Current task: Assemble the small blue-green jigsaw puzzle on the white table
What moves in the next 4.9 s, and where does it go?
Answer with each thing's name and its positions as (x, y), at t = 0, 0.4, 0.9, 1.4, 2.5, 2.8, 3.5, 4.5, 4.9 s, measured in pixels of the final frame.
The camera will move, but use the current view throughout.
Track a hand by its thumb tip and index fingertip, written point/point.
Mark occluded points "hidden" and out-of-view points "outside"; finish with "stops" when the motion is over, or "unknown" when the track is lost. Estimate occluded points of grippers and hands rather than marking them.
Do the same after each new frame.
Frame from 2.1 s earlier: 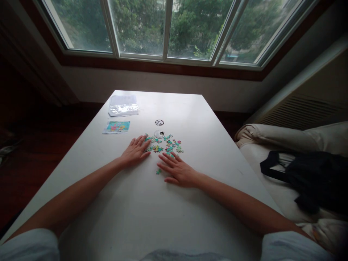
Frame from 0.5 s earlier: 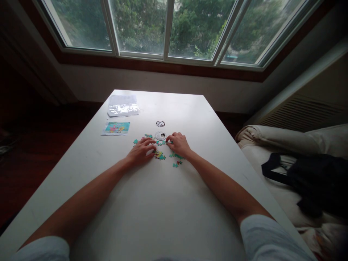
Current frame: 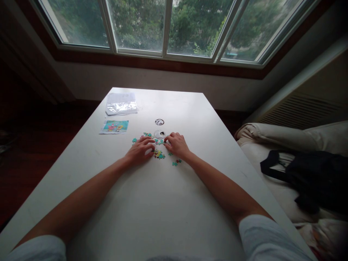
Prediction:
yellow and teal joined puzzle section: (159, 154) (159, 152) (159, 152) (158, 149) stops
small teal puzzle piece: (165, 141) (163, 144) (164, 144) (164, 144) (165, 146) (164, 147) (159, 148) (159, 148) (161, 146)
right hand: (165, 144)/(165, 141) (164, 145)/(167, 144) (164, 147)/(164, 145) (164, 147)/(164, 145) (167, 149)/(166, 146) (167, 148)/(165, 148) (161, 150)/(159, 150) (158, 154)/(158, 151) (161, 146)/(161, 146)

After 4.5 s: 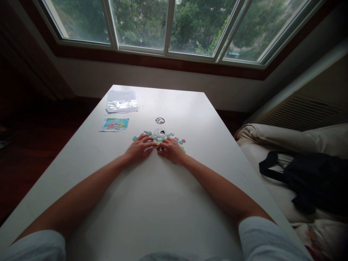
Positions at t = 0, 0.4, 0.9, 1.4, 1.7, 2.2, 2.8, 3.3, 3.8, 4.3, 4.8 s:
pink patterned puzzle piece: (184, 141) (184, 141) (184, 141) (184, 141) (184, 141) (184, 141) (184, 141) (184, 141) (184, 141) (179, 139) (174, 138)
left hand: (152, 149)/(158, 145) (152, 148)/(157, 146) (154, 151)/(159, 148) (155, 155)/(161, 152) (155, 154)/(160, 152) (152, 148)/(155, 148) stops
right hand: (158, 152)/(158, 150) (162, 144)/(161, 145) (173, 135)/(172, 134) (173, 136)/(173, 134) (173, 136)/(172, 135) (173, 135)/(171, 134) (173, 136)/(171, 135) (175, 135)/(172, 134) (179, 132)/(175, 130) (180, 142)/(178, 142) (174, 140)/(173, 139)

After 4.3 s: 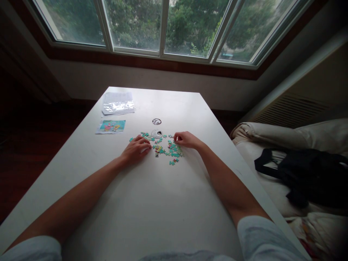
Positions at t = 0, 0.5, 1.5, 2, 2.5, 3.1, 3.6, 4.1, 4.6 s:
pink patterned puzzle piece: (175, 140) (170, 139) (168, 141) stops
left hand: (149, 149)/(152, 150) (149, 150)/(153, 150) (134, 138)/(138, 138) (132, 138)/(136, 138) (134, 139)/(136, 138) (141, 140)/(144, 134) (129, 136)/(132, 134) stops
right hand: (177, 143)/(175, 142) (171, 140)/(170, 140) (169, 145)/(168, 142) (170, 142)/(169, 142) (173, 138)/(172, 139) (171, 139)/(170, 140) stops

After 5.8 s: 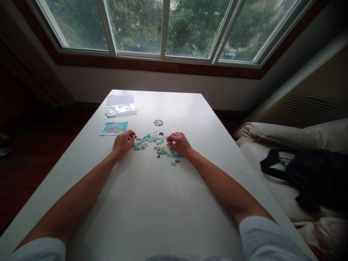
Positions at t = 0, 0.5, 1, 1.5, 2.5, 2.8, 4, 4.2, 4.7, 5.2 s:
blue-green puzzle piece: (134, 137) (154, 150) stops
left hand: (133, 138)/(135, 137) (151, 152)/(156, 151) (153, 150)/(155, 151) (155, 155)/(152, 153) (155, 156)/(155, 153) (157, 156)/(152, 154) (155, 155)/(155, 153) (155, 155)/(154, 154) (156, 156)/(155, 155) (152, 147)/(153, 139)
right hand: (168, 141)/(168, 143) (162, 153)/(162, 149) (160, 156)/(159, 153) (160, 156)/(159, 152) (161, 156)/(159, 153) (161, 156)/(159, 153) (161, 156)/(159, 153) (161, 156)/(158, 153) (160, 156)/(159, 153) (158, 141)/(156, 141)

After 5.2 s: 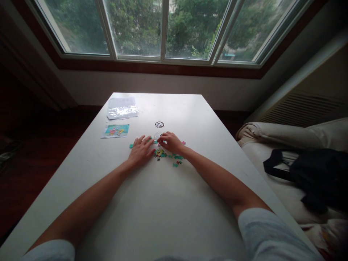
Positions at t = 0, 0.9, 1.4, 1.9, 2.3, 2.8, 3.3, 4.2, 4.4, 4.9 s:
left hand: (154, 149)/(155, 141) (153, 151)/(155, 145) (153, 151)/(156, 143) (151, 149)/(153, 144) (150, 147)/(151, 145) (145, 145)/(147, 143) (154, 151)/(157, 148) (158, 158)/(163, 155) stops
right hand: (159, 142)/(158, 143) (155, 140)/(154, 140) (157, 139)/(157, 140) (163, 137)/(164, 138) (163, 138)/(164, 139) (158, 141)/(155, 141) (178, 145)/(175, 146) (173, 151)/(174, 150) stops

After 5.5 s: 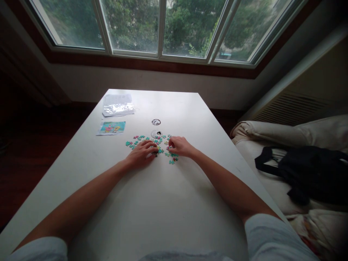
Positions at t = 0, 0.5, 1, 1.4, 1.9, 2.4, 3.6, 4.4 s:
left hand: (154, 155)/(160, 151) (154, 156)/(160, 152) (154, 155)/(161, 151) (150, 149)/(153, 149) (149, 147)/(150, 148) (151, 151)/(155, 151) stops
right hand: (169, 150)/(170, 147) (171, 143)/(171, 143) (174, 142)/(171, 142) (172, 145)/(171, 146) (168, 150)/(168, 148) (180, 136)/(179, 136) (177, 147)/(177, 147) (174, 158)/(173, 156)

